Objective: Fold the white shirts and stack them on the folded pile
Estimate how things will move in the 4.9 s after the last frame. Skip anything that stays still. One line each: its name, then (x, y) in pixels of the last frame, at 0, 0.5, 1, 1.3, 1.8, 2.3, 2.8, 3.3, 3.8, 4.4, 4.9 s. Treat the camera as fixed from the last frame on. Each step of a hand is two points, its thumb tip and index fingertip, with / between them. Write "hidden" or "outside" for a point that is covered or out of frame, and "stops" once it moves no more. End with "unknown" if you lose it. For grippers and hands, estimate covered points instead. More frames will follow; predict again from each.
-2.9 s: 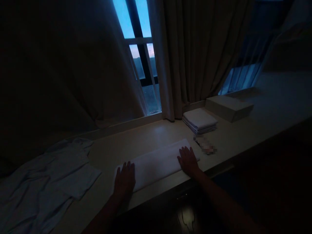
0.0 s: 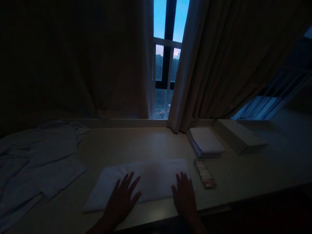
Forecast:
right hand: (173, 187)/(177, 175) (174, 187)/(177, 175) (173, 187)/(177, 175) (173, 187)/(177, 174) (150, 188)/(153, 173) (161, 179)/(163, 168) unknown

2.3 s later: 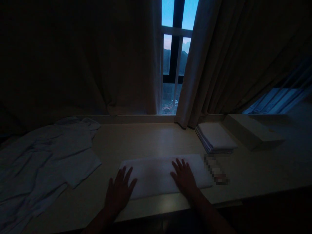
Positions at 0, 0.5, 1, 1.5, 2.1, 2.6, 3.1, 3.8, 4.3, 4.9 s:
left hand: (135, 183)/(135, 170) (128, 185)/(127, 174) unknown

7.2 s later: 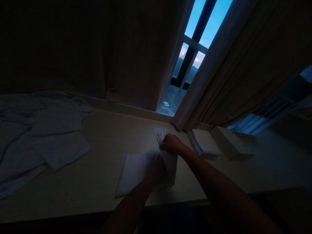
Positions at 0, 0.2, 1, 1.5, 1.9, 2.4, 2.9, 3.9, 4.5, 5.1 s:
folded white shirt: (149, 169) (145, 171) (144, 169) (148, 169) (144, 171) (143, 173) (146, 174) stops
right hand: (163, 148)/(165, 146) (153, 154)/(154, 150) (138, 170)/(140, 167) (166, 181)/(169, 168) (168, 183)/(169, 173) (169, 183)/(170, 175) (171, 184)/(171, 180) (172, 185)/(172, 178) (152, 169)/(157, 157) (154, 169)/(160, 157)

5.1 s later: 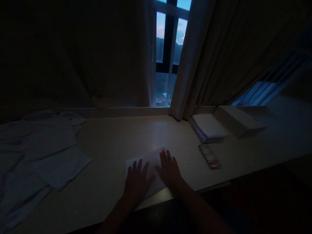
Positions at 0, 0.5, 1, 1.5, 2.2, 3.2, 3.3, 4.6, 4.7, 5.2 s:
right hand: (156, 167)/(161, 154) (154, 165)/(162, 152) (163, 166)/(164, 155) (179, 187)/(180, 176) (181, 189)/(177, 183) (182, 185)/(181, 184) (179, 178)/(180, 181) (177, 186)/(174, 179) (176, 186)/(173, 179) (177, 181)/(177, 174)

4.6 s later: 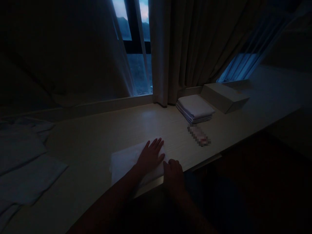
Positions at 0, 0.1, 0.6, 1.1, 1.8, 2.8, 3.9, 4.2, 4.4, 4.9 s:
left hand: (163, 155)/(164, 142) (164, 154)/(164, 142) (119, 177)/(110, 171) (109, 187)/(108, 189) (115, 190)/(112, 191) (116, 170)/(115, 172) (136, 175)/(130, 161) (137, 176)/(129, 161) (138, 176)/(130, 161) (136, 166)/(130, 156)
right hand: (167, 169)/(164, 164) (167, 170)/(163, 164) (165, 165)/(166, 159) (168, 165)/(165, 160) (165, 167)/(165, 161) (165, 167)/(165, 161) (166, 166)/(165, 160) (150, 164)/(152, 152) (135, 161)/(140, 145) (137, 160)/(139, 147)

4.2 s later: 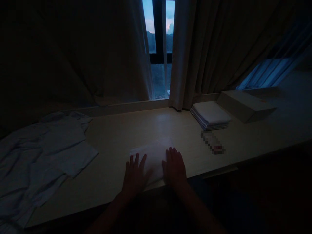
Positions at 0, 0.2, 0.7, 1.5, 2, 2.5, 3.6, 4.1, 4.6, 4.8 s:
left hand: (150, 170)/(145, 156) (151, 171)/(145, 156) (150, 161)/(146, 152) (154, 163)/(145, 150) (155, 164)/(146, 150) (155, 162)/(146, 149) unknown
right hand: (163, 161)/(165, 151) (150, 157)/(156, 144) (152, 156)/(154, 145) (153, 146)/(163, 136) (165, 158)/(170, 146) (166, 155)/(169, 144) (162, 162)/(165, 149) (176, 162)/(174, 157) (178, 150)/(179, 153) (175, 147)/(179, 150)

